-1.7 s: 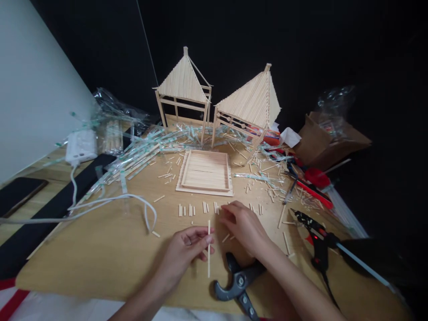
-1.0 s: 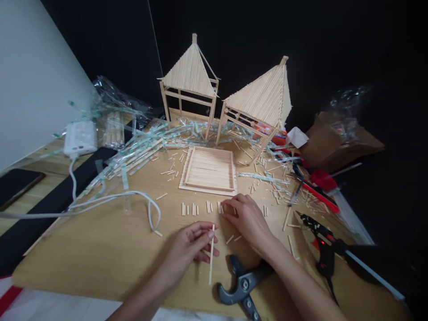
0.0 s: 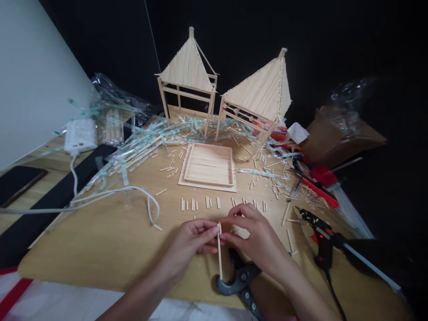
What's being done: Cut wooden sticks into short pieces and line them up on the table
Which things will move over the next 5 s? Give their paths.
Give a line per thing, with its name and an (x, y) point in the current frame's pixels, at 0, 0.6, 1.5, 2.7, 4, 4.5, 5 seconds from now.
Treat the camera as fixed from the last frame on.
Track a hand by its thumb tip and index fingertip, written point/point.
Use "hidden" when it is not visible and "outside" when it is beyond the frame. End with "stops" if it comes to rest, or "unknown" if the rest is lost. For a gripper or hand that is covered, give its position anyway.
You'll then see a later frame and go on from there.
dark gray cutting pliers: (243, 278) (243, 278) (243, 278) (266, 266) hidden hidden hidden
long wooden stick: (220, 251) (223, 259) (262, 252) (242, 216) (274, 266) (266, 260) (259, 255)
short wooden stick piece: (221, 228) (221, 228) (239, 241) (232, 227) hidden hidden hidden
left hand: (221, 228)/(221, 230) (221, 227)/(224, 230) (239, 251)/(242, 237) (231, 228)/(232, 232) (258, 288)/(256, 289) (260, 293)/(257, 291) (256, 277)/(259, 294)
right hand: (225, 233)/(219, 223) (235, 243)/(226, 233) (248, 250)/(241, 245) (284, 301)/(277, 264) unknown

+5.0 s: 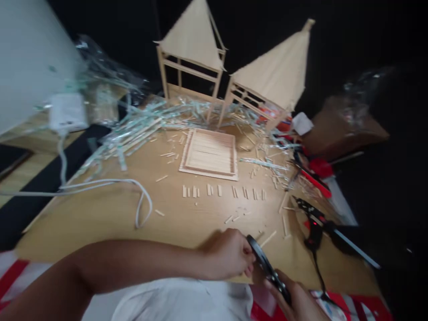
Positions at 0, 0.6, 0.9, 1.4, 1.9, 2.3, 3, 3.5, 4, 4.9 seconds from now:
dark gray cutting pliers: hidden (268, 269) (279, 255) (270, 216) (309, 231) (286, 223) (287, 219) (292, 219) (304, 269) (277, 273)
long wooden stick: (265, 242) (281, 224) (281, 224) (286, 233) (291, 243) (287, 253) (288, 246) (290, 239) (298, 242) (293, 253)
short wooden stick piece: hidden hidden hidden (263, 243) (265, 236) (268, 248) (268, 248) (266, 244) (271, 236) hidden
left hand: (255, 259)/(257, 272) (257, 255)/(254, 271) (266, 251)/(261, 260) (269, 244)/(264, 254) (272, 243)/(269, 251) (275, 254)/(272, 264) (274, 258)/(269, 259) (274, 251)/(268, 254) (272, 238)/(272, 245) (272, 275)/(272, 283)

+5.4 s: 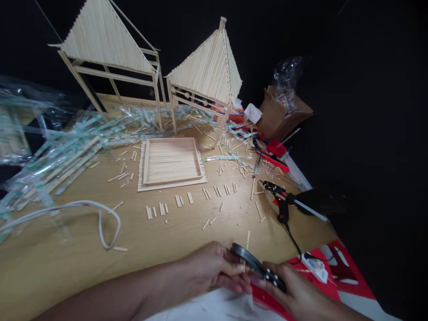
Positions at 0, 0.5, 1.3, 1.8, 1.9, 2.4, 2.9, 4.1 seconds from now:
dark gray cutting pliers: (258, 267) (265, 228) (235, 214) (248, 207) (243, 206) (246, 203) (248, 203) (253, 253)
long wooden stick: (247, 245) (238, 234) (226, 220) (232, 235) (230, 235) (230, 230) (231, 229) (248, 257)
short wooden stick piece: hidden (234, 235) (214, 217) (223, 229) (223, 231) (224, 229) (226, 230) hidden
left hand: (253, 273)/(251, 277) (242, 241)/(242, 247) (223, 222)/(219, 228) (226, 236)/(226, 238) (226, 238)/(226, 240) (229, 236)/(229, 238) (233, 237)/(230, 237) (237, 256)/(239, 259)
right hand: (261, 280)/(259, 284) (257, 245)/(260, 250) (238, 229)/(238, 231) (240, 232)/(242, 232) (236, 231)/(238, 230) (233, 225)/(236, 225) (234, 224)/(236, 223) (268, 243)/(259, 224)

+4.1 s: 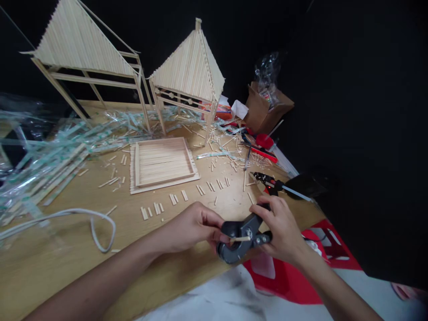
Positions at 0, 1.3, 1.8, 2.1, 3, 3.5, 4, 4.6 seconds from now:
dark gray cutting pliers: (246, 237) (250, 254) (253, 268) (253, 218) (220, 147) stops
long wooden stick: (239, 239) (246, 250) hidden hidden hidden hidden hidden hidden
short wooden stick piece: hidden hidden hidden (231, 248) (224, 250) (218, 216) (206, 193) (187, 194)
left hand: (229, 240)/(232, 242) (233, 269)/(235, 271) (241, 265)/(238, 269) (233, 252)/(235, 263) (224, 254)/(225, 264) (218, 217)/(221, 226) (208, 192)/(215, 198) (235, 278)/(248, 284)
right hand: (259, 227)/(249, 211) (261, 251)/(256, 245) (251, 283)/(249, 276) (250, 228)/(252, 214) (218, 159)/(213, 161) (229, 152)/(229, 152) (211, 192)/(210, 195) (189, 194)/(188, 197)

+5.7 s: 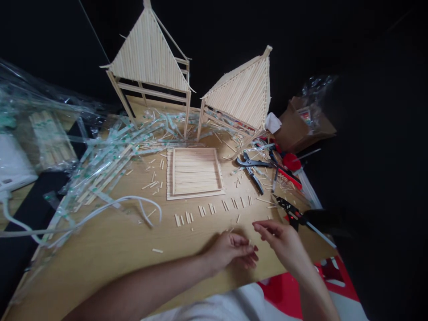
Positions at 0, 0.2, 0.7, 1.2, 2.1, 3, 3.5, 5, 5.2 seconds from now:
short wooden stick piece: hidden hidden hidden hidden hidden hidden (247, 228) (245, 203) (243, 202)
left hand: (256, 250)/(258, 254) (248, 231)/(252, 236) (262, 261)/(260, 267) (264, 275)/(261, 281) (248, 232)/(253, 235) (250, 239)/(254, 247) (248, 233)/(251, 245) (257, 252)/(258, 256) (257, 253)/(258, 258)
right hand: (255, 225)/(252, 226) (250, 230)/(245, 229) (240, 206)/(238, 208) (234, 206)/(230, 208) (248, 212)/(245, 215) (244, 204)/(239, 205) (250, 230)/(246, 233) (253, 206)/(248, 204) (266, 205)/(260, 202)

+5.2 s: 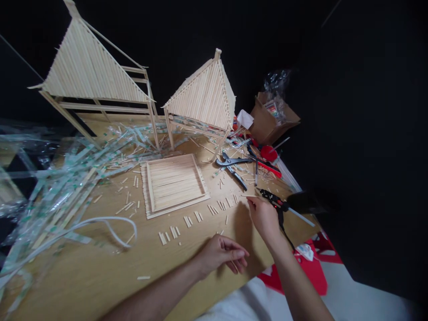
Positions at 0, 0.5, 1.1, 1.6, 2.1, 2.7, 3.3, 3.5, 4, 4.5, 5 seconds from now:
long wooden stick: hidden (249, 190) (243, 239) (240, 242) (235, 241) (232, 237) (236, 245) (238, 252) (236, 263) (235, 222) (229, 217)
short wooden stick piece: (229, 203) (229, 203) (229, 203) (229, 203) (229, 201) (237, 216) (233, 228) (234, 231) (238, 240) (236, 227) (232, 230)
left hand: (245, 253)/(249, 257) (244, 251)/(248, 260) (244, 245)/(243, 236) (245, 245)/(244, 239) (238, 235)/(240, 239) (232, 226)/(236, 230) (235, 231)/(240, 235) (237, 236)/(240, 242) (239, 240)/(241, 249) (237, 234)/(238, 228) (232, 229)/(233, 228)
right hand: (250, 201)/(245, 199) (250, 194)/(247, 194) (241, 230)/(239, 232) (242, 215)/(237, 211) (237, 205)/(230, 199) (240, 218)/(235, 210) (237, 232)/(232, 221) (238, 239)/(233, 225) (249, 240)/(235, 235) (237, 233)/(234, 234) (239, 238)/(238, 232)

